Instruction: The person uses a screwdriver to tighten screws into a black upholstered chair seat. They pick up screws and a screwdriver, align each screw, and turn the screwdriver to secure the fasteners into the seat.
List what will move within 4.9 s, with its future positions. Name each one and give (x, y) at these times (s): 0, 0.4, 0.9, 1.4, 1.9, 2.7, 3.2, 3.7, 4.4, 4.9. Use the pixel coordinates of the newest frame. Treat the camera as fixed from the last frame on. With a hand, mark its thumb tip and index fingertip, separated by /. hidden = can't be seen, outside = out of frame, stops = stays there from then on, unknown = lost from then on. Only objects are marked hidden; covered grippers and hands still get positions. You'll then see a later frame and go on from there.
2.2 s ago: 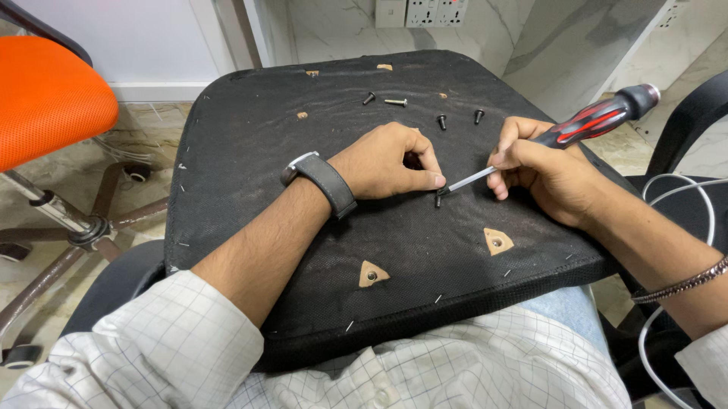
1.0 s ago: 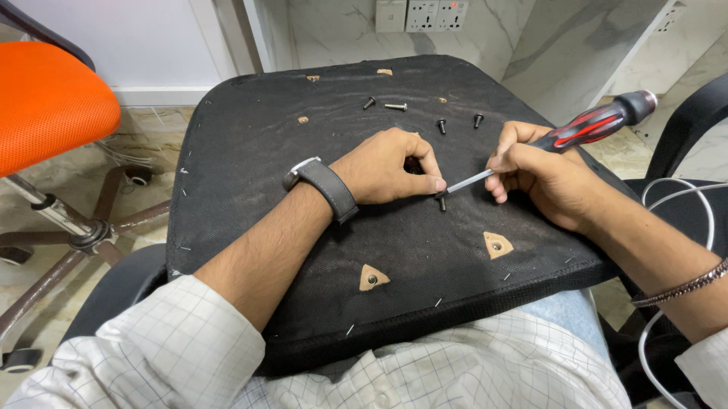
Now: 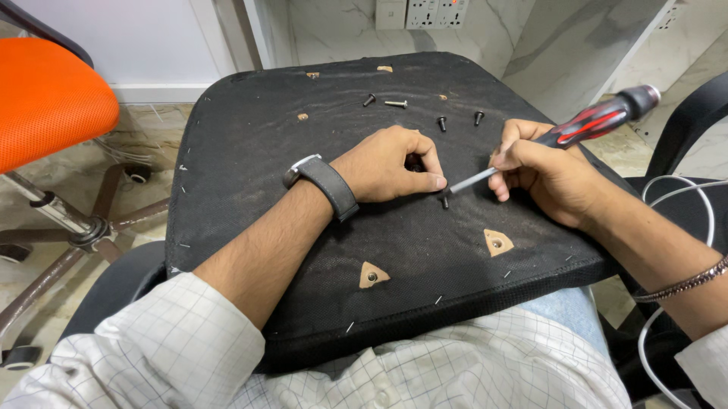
red and black screwdriver: (569, 132) (565, 131) (569, 131) (572, 130) (508, 172) (500, 177) (554, 149) (631, 128) (601, 129) (609, 118)
long dark screw: (445, 200) (445, 196) (445, 198) (442, 189) (440, 192) (442, 180) stops
short black screw: (441, 123) (441, 123) (441, 123) (441, 123) (441, 123) (441, 123) (441, 123) (455, 136) (473, 154) (460, 157)
silver screw: (396, 103) (396, 103) (396, 103) (396, 103) (396, 103) (400, 123) (402, 133) (384, 85) stops
short black screw: (369, 100) (369, 100) (369, 100) (369, 100) (369, 100) (369, 100) (412, 141) (369, 100) stops
left hand: (442, 188)/(431, 185) (442, 187)/(430, 185) (441, 185)/(433, 184) (436, 178)/(435, 176) (447, 187)/(442, 175) (424, 123)/(432, 106) (406, 109)/(411, 82) (463, 139)/(470, 126) (462, 156)/(469, 149) (458, 149)/(480, 146)
right hand: (500, 154)/(509, 156) (501, 156)/(511, 156) (502, 152)/(513, 156) (507, 147)/(516, 153) (466, 164)/(472, 143) (473, 154)/(476, 145) (499, 118)/(489, 116) (568, 107)/(538, 121) (533, 131)/(528, 136) (542, 129)/(533, 135)

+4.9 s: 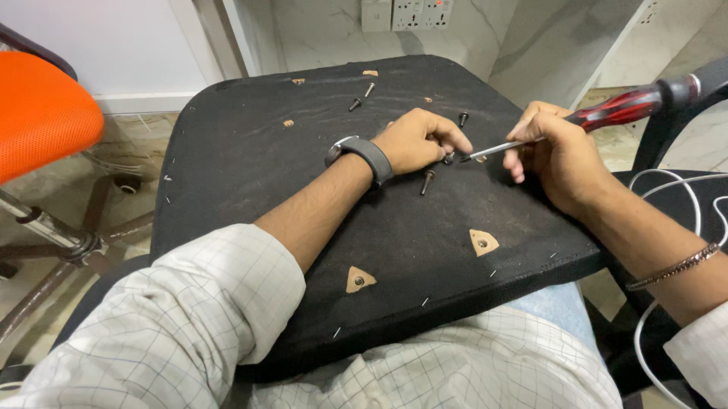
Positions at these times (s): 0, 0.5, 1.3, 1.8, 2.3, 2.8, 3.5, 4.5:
red and black screwdriver: (589, 117) (590, 120) (572, 125) (570, 125) (570, 126) (592, 120) (595, 118) (572, 124)
short black screw: (463, 118) (463, 118) (463, 118) (463, 118) (463, 118) (463, 118) (459, 155) (454, 166)
left hand: (446, 151)/(467, 148) (444, 162)/(458, 155) (442, 160)/(454, 148) (443, 159)/(454, 148) (442, 159)/(454, 147) (444, 123)/(470, 100) (450, 152)/(459, 151) (445, 164)/(453, 153)
right hand: (526, 130)/(518, 135) (521, 132)/(513, 134) (507, 137)/(504, 142) (506, 137)/(504, 142) (507, 136)/(504, 140) (524, 125)/(529, 129) (529, 130)/(532, 133) (510, 141)/(508, 144)

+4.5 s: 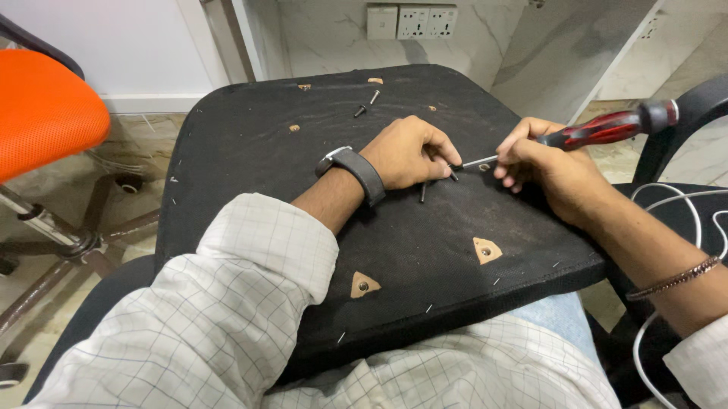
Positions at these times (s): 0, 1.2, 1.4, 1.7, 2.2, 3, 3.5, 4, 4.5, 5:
left hand: (445, 173)/(454, 162) (445, 172)/(446, 169) (458, 159)/(444, 169) (458, 167)/(447, 168) (452, 163)/(452, 164) (448, 167)/(458, 167) stops
right hand: (510, 151)/(507, 155) (508, 148)/(503, 155) (508, 149)/(503, 157) (505, 152)/(499, 157) (502, 152)/(498, 158) (501, 154)/(497, 159) (504, 152)/(499, 159) (504, 154)/(500, 158) (511, 154)/(506, 154) (516, 126)/(513, 124)

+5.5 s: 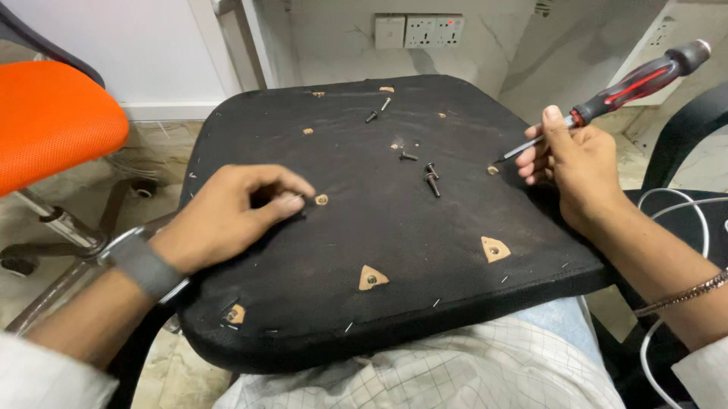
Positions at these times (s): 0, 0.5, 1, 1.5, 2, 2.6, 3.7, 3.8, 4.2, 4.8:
red and black screwdriver: (603, 102) (557, 104) (589, 93) (469, 112) (460, 119) (436, 123) (430, 128) (432, 128) (415, 121) (425, 130)
black upholstered chair seat: (392, 202) (396, 185) (398, 175) (412, 177) stops
small black washer: (304, 211) (273, 220) (369, 219) (383, 220) (385, 230) (372, 233) (377, 226) hidden hidden hidden
left hand: (295, 204)/(306, 195) (263, 221)/(263, 206) (367, 227)/(376, 217) (386, 233)/(386, 218) (386, 242)/(387, 231) (379, 248)/(370, 237) (383, 236)/(374, 238) (382, 235)/(373, 236) (390, 245)/(376, 238) (382, 234)/(384, 230)
right hand: (552, 110)/(533, 138) (544, 117)/(535, 148) (551, 107)/(537, 138) (434, 146)/(417, 177) (428, 156)/(410, 183) (409, 161)/(398, 184) (397, 173)/(391, 191) (398, 172)/(387, 190) (391, 182)/(384, 196) (395, 188)/(379, 193)

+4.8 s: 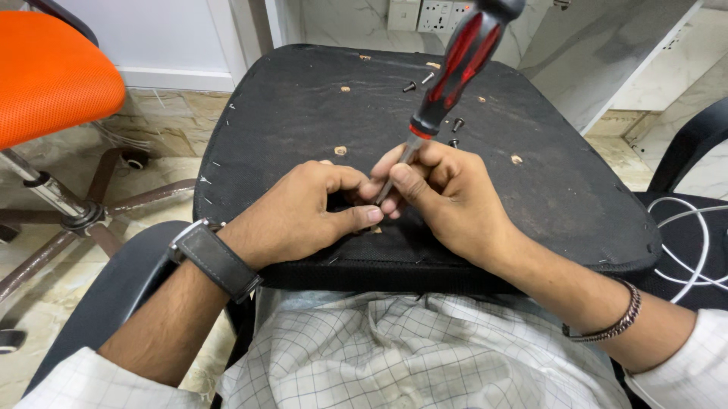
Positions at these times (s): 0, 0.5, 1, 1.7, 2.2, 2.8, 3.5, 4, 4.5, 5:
red and black screwdriver: (433, 109) (447, 110) (446, 113) (451, 111) (455, 114) (450, 111) stops
left hand: (380, 216)/(382, 213) (383, 215)/(376, 217) (369, 233)/(361, 214) (370, 230)/(360, 217) (369, 231)/(358, 220) (368, 232)/(359, 220) stops
right hand: (397, 169)/(380, 173) (404, 161)/(382, 167) (404, 167)/(389, 175) (405, 163)/(390, 175) (399, 166)/(390, 177) (398, 164)/(389, 176) (407, 160)/(385, 169) (401, 164)/(391, 181) (402, 165)/(397, 179) (408, 157)/(389, 175)

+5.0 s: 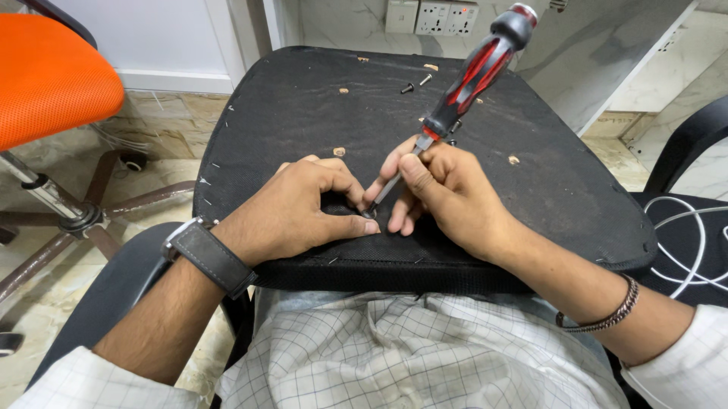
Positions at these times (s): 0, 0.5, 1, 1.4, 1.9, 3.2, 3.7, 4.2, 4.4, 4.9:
red and black screwdriver: (448, 112) (439, 108) (458, 127) (455, 113) (449, 113) (396, 118) (424, 106) (426, 104) (433, 104) (433, 106)
small black washer: (369, 214) (376, 217) (363, 209) (368, 216) (377, 212) hidden (380, 224) (377, 220) (374, 217) (372, 216)
left hand: (370, 232)/(361, 214) (372, 232)/(365, 218) (371, 230)/(364, 217) (370, 234)/(354, 218) (373, 226)/(363, 218) (373, 230)/(360, 220) (374, 232)/(373, 216) (373, 229)/(375, 220) (375, 229)/(370, 218) (376, 231)/(359, 220)
right hand: (408, 157)/(388, 174) (405, 158)/(390, 173) (389, 179)/(394, 184) (397, 164)/(398, 178) (401, 163)/(391, 179) (385, 188)/(384, 202) (394, 166)/(392, 173) (393, 167)/(392, 174) (395, 165)/(393, 171) (392, 174)/(388, 170)

